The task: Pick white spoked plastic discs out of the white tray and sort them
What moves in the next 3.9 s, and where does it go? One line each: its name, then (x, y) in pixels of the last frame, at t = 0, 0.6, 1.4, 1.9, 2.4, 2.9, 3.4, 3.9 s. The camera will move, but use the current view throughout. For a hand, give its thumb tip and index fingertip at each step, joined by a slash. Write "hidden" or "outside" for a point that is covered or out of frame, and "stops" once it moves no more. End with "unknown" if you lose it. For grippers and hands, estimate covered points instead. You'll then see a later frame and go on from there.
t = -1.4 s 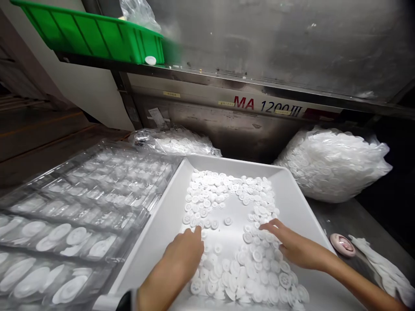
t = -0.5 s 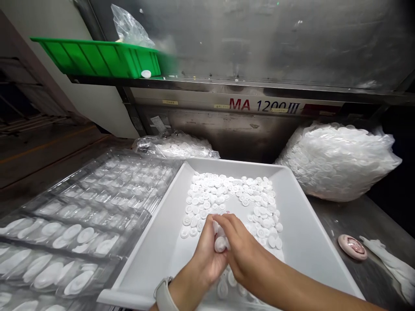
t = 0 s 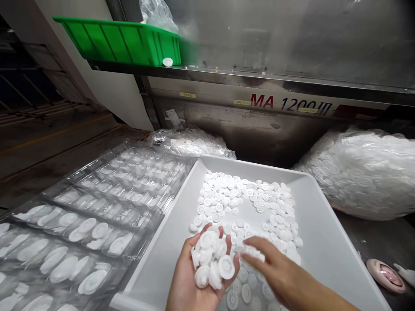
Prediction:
handful of white plastic discs: (211, 257) (190, 246) (189, 253) (217, 256) (212, 259) (225, 262) (228, 257) (229, 261)
white spoked plastic disc: hidden hidden hidden (260, 236) (246, 233) (234, 230) (236, 231) (238, 233)
left hand: (209, 234)/(208, 225) (190, 233)/(191, 221) (189, 236)/(193, 219) (214, 238)/(215, 222) (213, 233)/(220, 225) (224, 243)/(224, 228) (220, 240)/(231, 222) (225, 245)/(229, 228)
right hand: (264, 265)/(242, 254) (231, 225)/(226, 214) (234, 215)/(232, 206) (260, 257)/(247, 232) (229, 250)/(218, 228) (236, 223)/(236, 234) (239, 222)/(238, 235) (242, 233)/(232, 215)

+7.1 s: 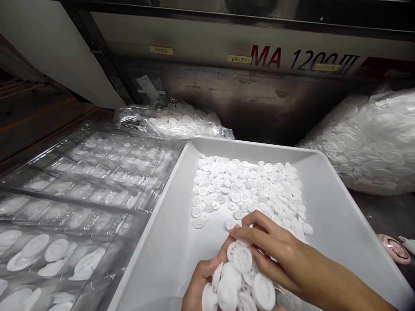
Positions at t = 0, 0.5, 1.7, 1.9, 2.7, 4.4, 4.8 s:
white spoked plastic disc: hidden (231, 252) (226, 250) (224, 250) (222, 248) hidden (233, 252)
white spoked plastic disc: hidden (239, 259) (234, 258) (231, 256) (230, 254) hidden (261, 236)
right hand: (254, 253)/(231, 243) (265, 211)/(256, 219) (245, 268)/(251, 271) (254, 248)/(259, 253) (263, 274)/(252, 258) (252, 270)/(235, 249) (274, 249)/(264, 224)

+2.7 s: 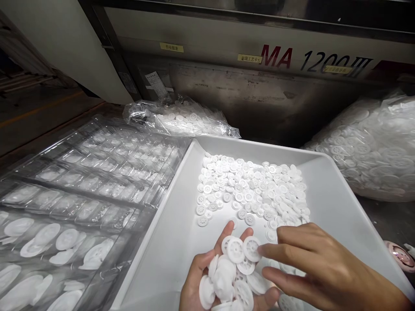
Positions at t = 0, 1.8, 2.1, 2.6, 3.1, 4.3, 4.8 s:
handful of white plastic discs: (230, 278) hidden (237, 279) (230, 281) (231, 289) (234, 295) (233, 294)
white spoked plastic disc: (229, 245) hidden (239, 249) (234, 243) (234, 243) (240, 246) (239, 244)
white spoked plastic disc: (236, 251) hidden (269, 235) hidden hidden hidden hidden
white spoked plastic disc: hidden hidden (254, 265) (248, 258) (248, 258) (260, 252) (257, 253)
right hand: (270, 272)/(259, 256) (260, 268)/(243, 246) (282, 249)/(273, 223) unknown

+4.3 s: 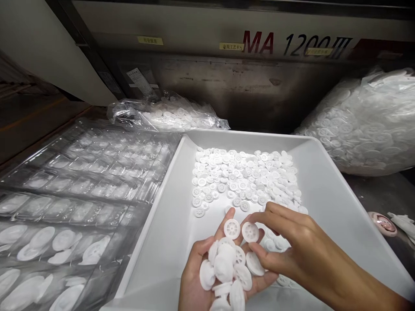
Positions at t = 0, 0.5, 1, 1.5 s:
white spoked plastic disc: (250, 232) (247, 233) (252, 233) (282, 206)
right hand: (260, 243)/(248, 231) (256, 247)/(246, 225) (254, 252)/(246, 229) (277, 204)/(280, 221)

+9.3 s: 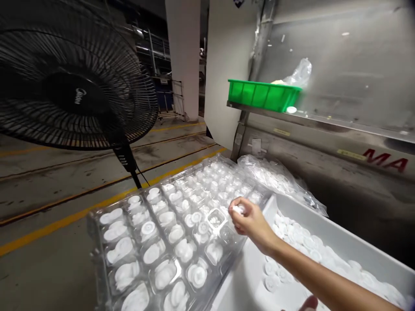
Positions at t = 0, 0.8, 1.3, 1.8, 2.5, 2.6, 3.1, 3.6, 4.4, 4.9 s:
right hand: (229, 208)/(231, 214) (250, 219)/(244, 225) outside outside outside outside outside outside outside outside

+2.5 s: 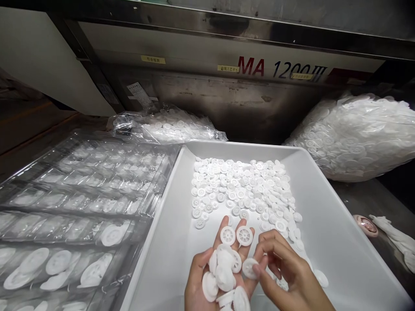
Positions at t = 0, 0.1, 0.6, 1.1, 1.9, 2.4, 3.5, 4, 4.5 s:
white spoked plastic disc: (228, 235) (227, 235) (228, 235) (231, 235) (232, 236) (236, 238) (237, 232) (234, 235) (233, 233)
white spoked plastic disc: (251, 269) (251, 263) (252, 260) (254, 259) (254, 261) (258, 242) hidden (251, 237) (250, 235)
white spoked plastic disc: hidden hidden hidden hidden hidden hidden (242, 245) (255, 259) (255, 257)
left hand: (218, 248)/(227, 222) (217, 248)/(228, 223) (216, 247)/(227, 221) (219, 245)/(229, 222) (218, 247)/(236, 220) (220, 247)/(236, 224) (223, 249)/(233, 225) (218, 243)/(231, 220) (219, 245)/(228, 221)
right hand: (253, 264)/(254, 269) (254, 256)/(256, 264) (258, 254)/(261, 265) (255, 240)/(249, 226) (270, 283)/(268, 254) (265, 257)/(260, 236) (254, 245)/(252, 246) (262, 253)/(263, 261) (276, 272)/(273, 261)

